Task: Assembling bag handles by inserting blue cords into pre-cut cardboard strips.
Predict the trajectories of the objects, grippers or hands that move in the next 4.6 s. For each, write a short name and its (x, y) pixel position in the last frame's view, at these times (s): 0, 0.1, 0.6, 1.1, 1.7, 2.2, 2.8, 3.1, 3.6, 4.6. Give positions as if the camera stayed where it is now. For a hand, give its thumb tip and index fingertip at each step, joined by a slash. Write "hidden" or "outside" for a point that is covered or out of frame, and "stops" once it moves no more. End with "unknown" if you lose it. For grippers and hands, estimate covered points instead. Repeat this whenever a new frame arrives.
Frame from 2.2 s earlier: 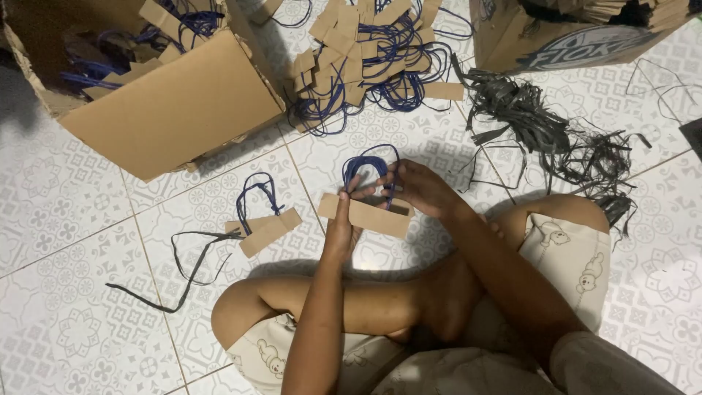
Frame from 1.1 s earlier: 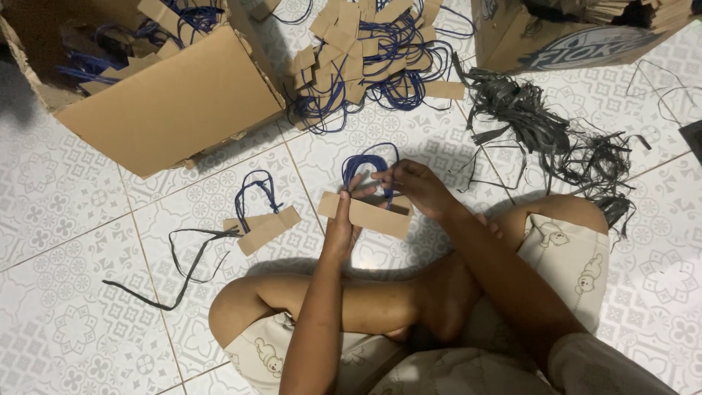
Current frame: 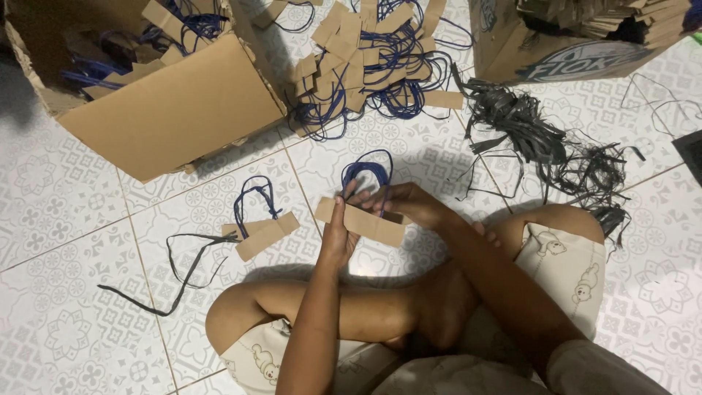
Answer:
cardboard strip with blue cord handle: (361, 222) (361, 222) (360, 222) (355, 213) (359, 203) (365, 219) stops
left hand: (335, 196)/(355, 184) (338, 196)/(355, 185) (340, 196)/(354, 182) (334, 198)/(334, 179) (342, 197)/(345, 197) (343, 227)/(330, 221) (344, 221)/(331, 213) (351, 220)/(338, 201) (351, 238)/(340, 207) (349, 237)/(337, 209)
right hand: (383, 207)/(378, 208) (382, 208)/(379, 210) (393, 179)/(380, 179) (389, 182)/(376, 175) (389, 193)/(387, 184) (393, 214)/(392, 200) (390, 227)/(386, 199) (390, 226)/(387, 201) (395, 225)/(390, 202) (401, 224)/(390, 198)

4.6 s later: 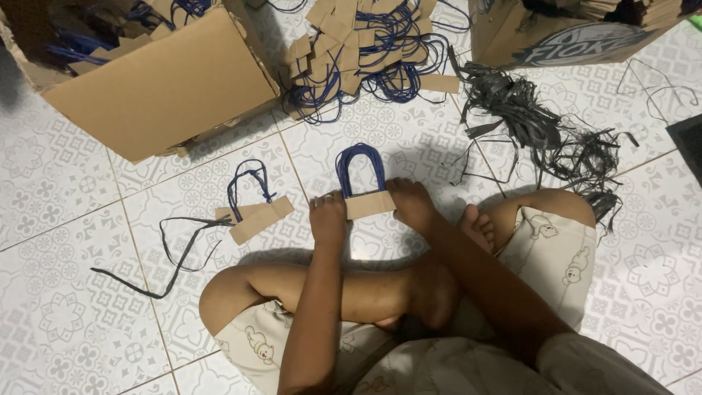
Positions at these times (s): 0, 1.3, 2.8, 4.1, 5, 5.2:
left hand: (346, 223)/(335, 195) (389, 223)/(369, 184) (389, 218)/(372, 190) (392, 218)/(375, 190) (389, 216)/(374, 195) (388, 217)/(374, 189)
right hand: (399, 211)/(388, 185) (395, 217)/(399, 177) (361, 154)/(355, 150) (362, 156)/(363, 152) (374, 169)/(383, 153) (363, 172)/(387, 142)

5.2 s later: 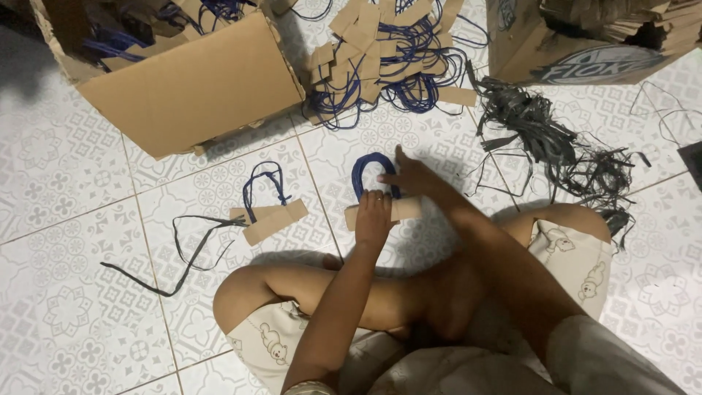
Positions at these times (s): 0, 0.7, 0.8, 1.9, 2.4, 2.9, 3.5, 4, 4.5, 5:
left hand: (397, 225)/(385, 196) (358, 227)/(347, 200) (350, 217)/(347, 205) (342, 197)/(333, 205) (372, 242)/(341, 195) (347, 216)/(345, 205) (404, 222)/(383, 184) (407, 228)/(383, 186) (338, 171)/(332, 161) (343, 168)/(341, 162)
right hand: (376, 179)/(400, 150) (408, 224)/(398, 194) (410, 218)/(400, 194) (400, 188)/(415, 193) (396, 227)/(401, 182) (407, 221)/(397, 192) (401, 196)/(400, 196) (392, 205)/(398, 206) (415, 129)/(415, 131) (411, 77)/(410, 77)

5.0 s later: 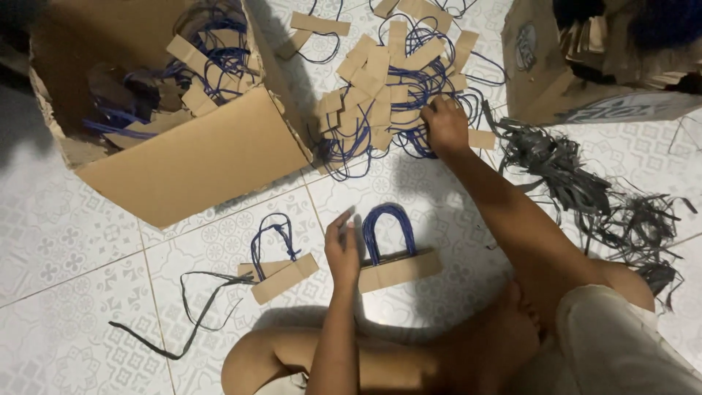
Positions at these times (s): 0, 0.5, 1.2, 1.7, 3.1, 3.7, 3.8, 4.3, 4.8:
cardboard strip with blue cord handle: hidden (427, 136) (394, 246) (378, 254) (377, 260) (381, 263) (381, 263) (380, 265) (376, 259)
left hand: (354, 223)/(352, 214) (358, 227)/(354, 216) (393, 263)/(363, 230) (394, 255)/(379, 253) (374, 260)/(364, 254) (382, 265)/(371, 256) (381, 267)/(370, 262) (379, 267)/(368, 263) (378, 265)/(368, 270)
right hand: (426, 118)/(425, 118) (441, 115)/(447, 111) (442, 239)/(446, 234) (411, 258)/(410, 252) (433, 235)/(429, 227) (404, 262)/(406, 250) (406, 258)/(409, 247) (422, 242)/(416, 243) (407, 266)/(404, 243)

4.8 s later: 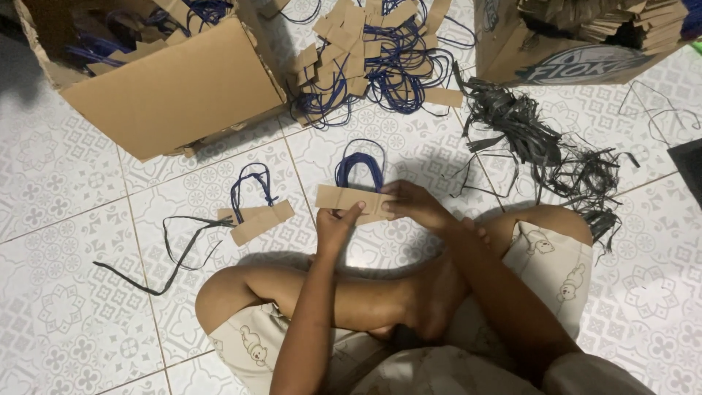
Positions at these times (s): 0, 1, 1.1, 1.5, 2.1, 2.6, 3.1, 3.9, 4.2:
cardboard strip with blue cord handle: (356, 202) (368, 211) (368, 211) (368, 210) (367, 210) (370, 208) (368, 210) (369, 209) (376, 211)
left hand: (358, 207)/(349, 213) (391, 231)/(374, 189) (393, 231)/(374, 190) (390, 222)/(373, 193) (388, 228)/(375, 188) (318, 191)/(313, 198) (363, 241)/(333, 191) (339, 221)/(336, 205) (339, 194)/(317, 198)
right hand: (385, 206)/(383, 189) (393, 205)/(390, 200) (393, 205)/(390, 200) (390, 221)/(388, 195) (391, 226)/(392, 195) (404, 170)/(410, 181) (387, 225)/(393, 181) (397, 213)/(386, 189) (406, 168)/(417, 169)

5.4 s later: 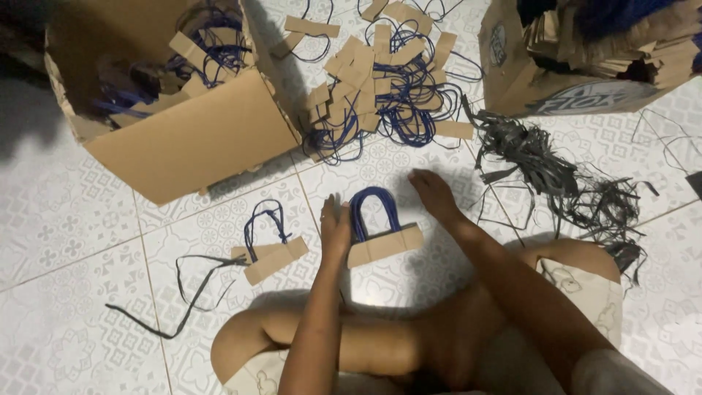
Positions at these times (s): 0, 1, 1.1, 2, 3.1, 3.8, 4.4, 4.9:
cardboard strip with blue cord handle: hidden hidden hidden (375, 148) (375, 247) (386, 243) (387, 244) (383, 238)
left hand: (346, 202)/(332, 196) (350, 180)/(347, 159) (352, 184)/(352, 164) (332, 187)/(355, 179) (369, 250)/(360, 243) (378, 249)/(363, 241) (378, 246)/(372, 245) (368, 245)/(366, 243)
right hand: (408, 171)/(414, 169) (381, 165)/(375, 152) (384, 168)/(381, 158) (394, 157)/(400, 128) (400, 247)/(407, 199) (398, 239)/(412, 233) (381, 245)/(393, 247) (403, 225)/(404, 226)

